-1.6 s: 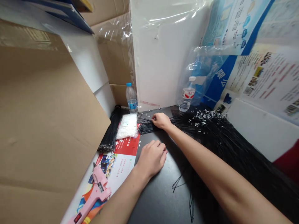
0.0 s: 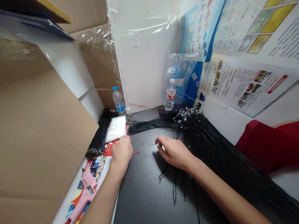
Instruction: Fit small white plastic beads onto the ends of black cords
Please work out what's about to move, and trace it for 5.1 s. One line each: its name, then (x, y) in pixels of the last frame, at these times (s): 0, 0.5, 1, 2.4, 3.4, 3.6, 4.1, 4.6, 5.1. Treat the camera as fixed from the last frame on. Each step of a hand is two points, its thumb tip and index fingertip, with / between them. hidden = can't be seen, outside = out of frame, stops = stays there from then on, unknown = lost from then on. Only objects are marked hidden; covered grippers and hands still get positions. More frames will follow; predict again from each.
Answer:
thin black cord: (153, 144) (149, 153) (155, 141) (157, 143) stops
small white plastic bead: hidden hidden (149, 140) (155, 144) (154, 145) stops
left hand: (128, 141)/(129, 142) (127, 143)/(129, 145) (148, 140)/(150, 140) (156, 144)/(156, 144) (157, 144)/(155, 145) stops
right hand: (160, 146)/(157, 145) (153, 151)/(154, 154) (161, 143)/(156, 142) (159, 145)/(158, 146) (161, 146)/(157, 146) (161, 146)/(158, 146) (160, 146)/(159, 147) (160, 146)/(161, 149) (160, 146)/(163, 151)

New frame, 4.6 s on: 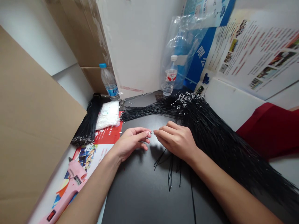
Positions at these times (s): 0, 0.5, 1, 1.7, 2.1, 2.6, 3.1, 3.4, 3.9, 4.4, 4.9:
small white plastic bead: (150, 132) (149, 132) (149, 132) (150, 133) (151, 133) (152, 135) (153, 135) (154, 136) stops
right hand: (156, 132)/(157, 136) (156, 133)/(160, 139) (157, 131)/(158, 135) (153, 135)/(151, 134) (154, 133)/(153, 137) (155, 136)/(155, 140) (155, 137)/(155, 141) (156, 137)/(155, 141) (156, 137)/(159, 142) stops

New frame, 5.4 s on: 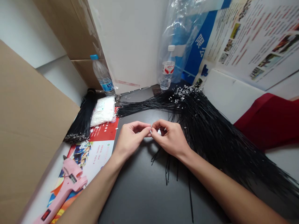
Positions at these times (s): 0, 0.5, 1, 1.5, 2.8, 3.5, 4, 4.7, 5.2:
thin black cord: (151, 129) (152, 128) (151, 128) (151, 126) (190, 100) hidden hidden hidden hidden
thin black cord: hidden hidden hidden hidden hidden (141, 107) (142, 96) (139, 100) (149, 122)
left hand: (153, 128)/(152, 128) (152, 128)/(151, 127) (153, 128)/(151, 127) (150, 126)/(149, 125) (109, 117)/(112, 107) (97, 122)/(105, 120) (112, 127)/(115, 129) (141, 122)/(140, 118) (146, 127)/(146, 125)
right hand: (152, 130)/(152, 133) (153, 129)/(152, 132) (152, 129)/(151, 132) (153, 128)/(152, 131) (183, 101)/(188, 99) (123, 115)/(123, 117) (118, 91)/(118, 93) (142, 100)/(139, 104) (150, 122)/(149, 124)

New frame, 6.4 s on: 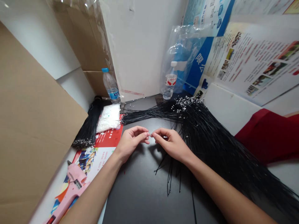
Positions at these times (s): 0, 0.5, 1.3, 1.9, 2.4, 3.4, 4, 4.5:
left hand: (150, 134)/(148, 133) (152, 134)/(148, 134) (153, 135)/(151, 134) (153, 136)/(152, 136) (154, 138)/(153, 137) stops

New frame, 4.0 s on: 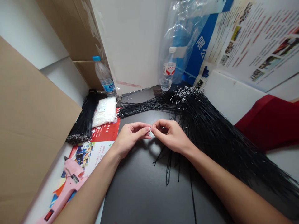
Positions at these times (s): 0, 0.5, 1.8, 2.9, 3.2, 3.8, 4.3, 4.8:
thin black cord: (152, 128) (152, 129) (151, 128) (150, 128) (151, 129) (150, 123) (209, 95) hidden
left hand: (152, 129)/(151, 128) (153, 129)/(152, 129) (153, 127)/(150, 127) (150, 126)/(149, 127) (152, 128)/(151, 129) (131, 117)/(128, 116) (140, 120)/(138, 122) (138, 127)/(140, 130)
right hand: (151, 130)/(152, 134) (151, 130)/(152, 135) (152, 130)/(150, 133) (151, 129)/(151, 132) (151, 131)/(151, 134) (166, 131)/(165, 131) (212, 101)/(210, 103) (165, 108)/(164, 106)

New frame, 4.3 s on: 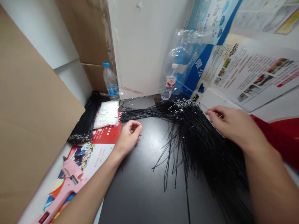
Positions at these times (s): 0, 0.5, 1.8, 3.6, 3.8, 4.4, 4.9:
thin black cord: hidden hidden hidden (151, 140) (152, 142) (157, 139) (159, 140)
left hand: (143, 126)/(141, 127) (140, 133)/(142, 136) (107, 129)/(109, 127) (125, 129)/(125, 129) (144, 133)/(141, 135) (158, 134)/(154, 136) (161, 137)/(157, 140)
right hand: (207, 115)/(205, 117) (165, 117)/(164, 114) unknown

